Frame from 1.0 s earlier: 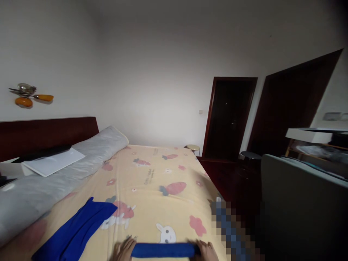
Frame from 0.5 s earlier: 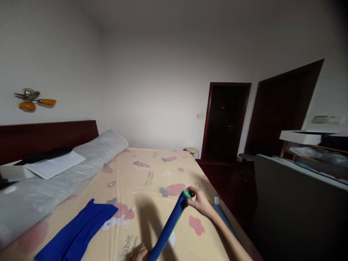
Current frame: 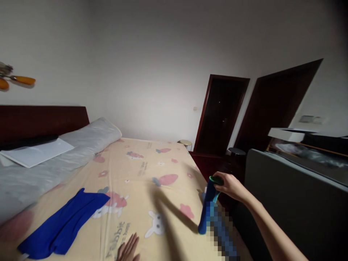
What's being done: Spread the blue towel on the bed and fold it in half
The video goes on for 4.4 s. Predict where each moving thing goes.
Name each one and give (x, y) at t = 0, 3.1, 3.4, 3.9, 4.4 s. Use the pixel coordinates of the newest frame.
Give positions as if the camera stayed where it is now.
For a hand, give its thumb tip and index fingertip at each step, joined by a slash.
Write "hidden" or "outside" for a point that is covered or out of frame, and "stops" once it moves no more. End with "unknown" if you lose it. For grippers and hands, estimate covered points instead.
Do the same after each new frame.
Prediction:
rolled blue towel with green edge: (208, 204) (207, 218) stops
blue towel: (64, 222) (180, 229) (173, 235) (172, 247) (165, 247)
right hand: (217, 187)/(213, 181) (177, 230)/(174, 231) (183, 222)/(180, 227) (190, 247)/(188, 245) (219, 240)/(216, 237)

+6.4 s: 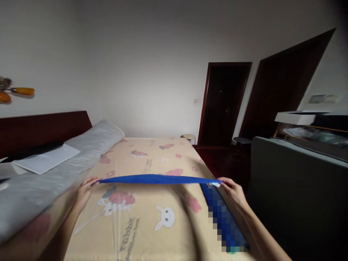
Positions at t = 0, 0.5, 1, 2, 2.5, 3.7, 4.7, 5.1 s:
blue towel: (159, 179) (156, 214) (155, 218) (155, 221) (156, 219) (159, 218) (158, 213) (158, 217)
left hand: (99, 182)/(100, 180) (99, 237)/(100, 236) (90, 247)/(94, 246) (120, 232)/(115, 223) (142, 222)/(144, 209) (138, 197)/(137, 189) (147, 201)/(148, 191) (133, 201)/(132, 194)
right hand: (220, 182)/(217, 180) (214, 233)/(211, 234) (222, 244)/(217, 248) (192, 232)/(196, 221) (170, 224)/(171, 214) (185, 199)/(187, 191) (171, 203)/(172, 194) (183, 202)/(186, 195)

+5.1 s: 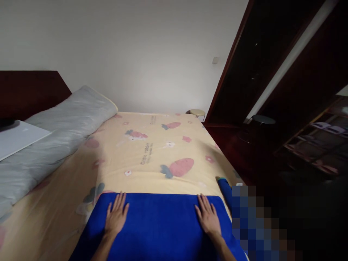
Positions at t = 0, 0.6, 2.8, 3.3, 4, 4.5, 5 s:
blue towel: (160, 229) (159, 234) (160, 238) (161, 236) (188, 251) outside (173, 237)
left hand: (127, 205)/(126, 194) (127, 231)/(127, 215) (157, 193)/(160, 190) (159, 193)/(161, 193) (133, 189)/(134, 181) (87, 248)/(94, 220) (120, 183)/(117, 182)
right hand: (194, 207)/(198, 196) (189, 233)/(192, 217) unknown

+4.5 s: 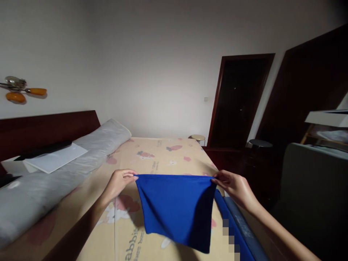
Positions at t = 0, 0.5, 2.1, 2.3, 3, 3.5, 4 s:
blue towel: (177, 209) (170, 197) (174, 229) (174, 232) (174, 233) (174, 230) (174, 225)
left hand: (138, 177)/(137, 175) (144, 167)/(142, 168) (168, 259)/(173, 242) outside/(173, 243) (151, 260)/(156, 243) (170, 245)/(175, 231) (172, 217)/(173, 205)
right hand: (210, 178)/(214, 180) (201, 171)/(201, 174) (177, 259)/(173, 244) (179, 260)/(175, 244) outside/(193, 245) (175, 245)/(175, 230) (175, 219)/(175, 208)

